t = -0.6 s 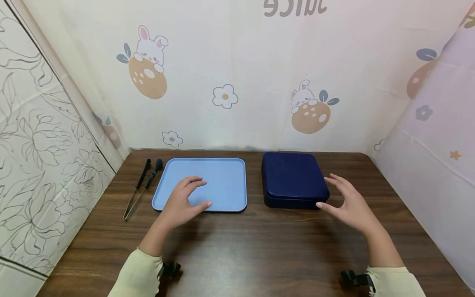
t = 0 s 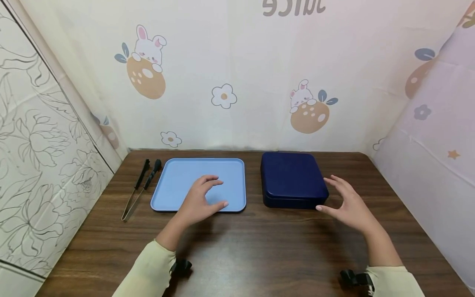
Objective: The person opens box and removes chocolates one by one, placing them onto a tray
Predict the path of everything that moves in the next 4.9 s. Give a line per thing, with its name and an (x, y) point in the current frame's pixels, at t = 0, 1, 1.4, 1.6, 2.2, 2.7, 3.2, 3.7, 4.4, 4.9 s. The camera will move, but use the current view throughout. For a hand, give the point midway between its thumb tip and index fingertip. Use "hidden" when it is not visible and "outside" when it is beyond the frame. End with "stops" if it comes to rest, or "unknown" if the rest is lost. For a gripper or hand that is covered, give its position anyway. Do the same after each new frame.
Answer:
left hand: (232, 194) (263, 195) (270, 194) (272, 193) (278, 190) stops
right hand: (330, 195) (331, 196) (330, 196) (330, 197) (329, 194) (321, 193) (311, 193) (306, 193) stops

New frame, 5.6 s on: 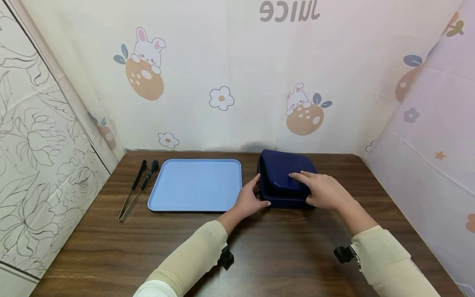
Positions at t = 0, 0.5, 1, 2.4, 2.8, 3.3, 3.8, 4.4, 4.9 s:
navy blue box lid: (291, 172) (293, 171) (293, 170) (298, 163) (304, 163) (307, 165) (307, 166) (310, 165) (316, 165)
left hand: (273, 188) (273, 189) (273, 170) (289, 173) (291, 175) (292, 178) (290, 177) stops
right hand: (308, 186) (311, 186) (312, 186) (331, 184) (345, 179) (345, 182) (348, 186) (352, 188) (359, 188)

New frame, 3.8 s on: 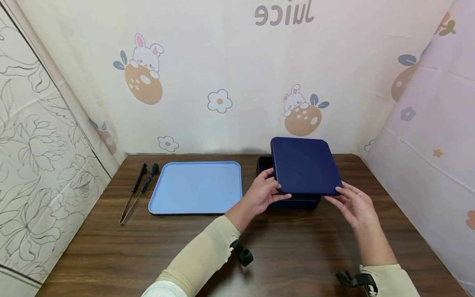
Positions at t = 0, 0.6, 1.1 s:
right hand: (345, 185) (350, 187) (357, 187)

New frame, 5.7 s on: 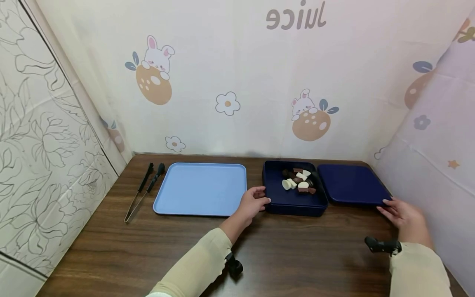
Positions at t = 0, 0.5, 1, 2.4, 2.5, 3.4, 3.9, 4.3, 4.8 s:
left hand: (276, 195) (276, 194) (276, 194) (276, 194) (276, 194) (261, 197) (248, 204) (235, 202) (218, 200)

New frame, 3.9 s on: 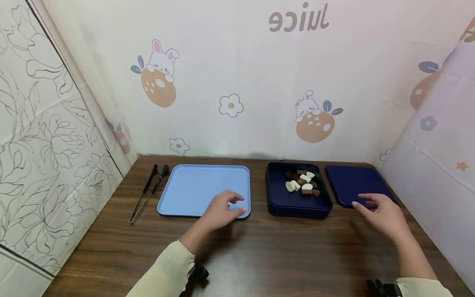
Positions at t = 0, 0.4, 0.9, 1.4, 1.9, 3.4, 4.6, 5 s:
metal tongs with black tips: (149, 191) (149, 191) (149, 191) (149, 191) (149, 191) (148, 192) (151, 187) (161, 183)
left hand: (251, 205) (238, 204) (221, 202) (201, 198) (176, 195) (148, 200) (149, 197) (160, 192)
right hand: (365, 201) (358, 201) (346, 199) (341, 197) stops

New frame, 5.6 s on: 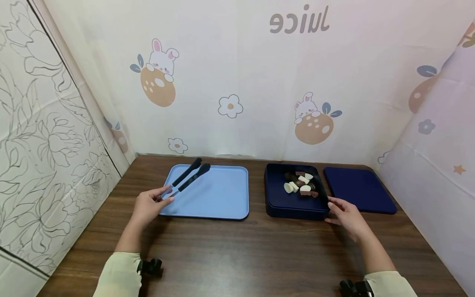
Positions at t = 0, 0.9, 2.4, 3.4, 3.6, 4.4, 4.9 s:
metal tongs with black tips: (182, 183) (201, 185) (229, 185) (244, 185) (243, 184) (243, 186) (250, 188)
left hand: (179, 192) (196, 193) (225, 190) (241, 191) (240, 189) (240, 189) (248, 190)

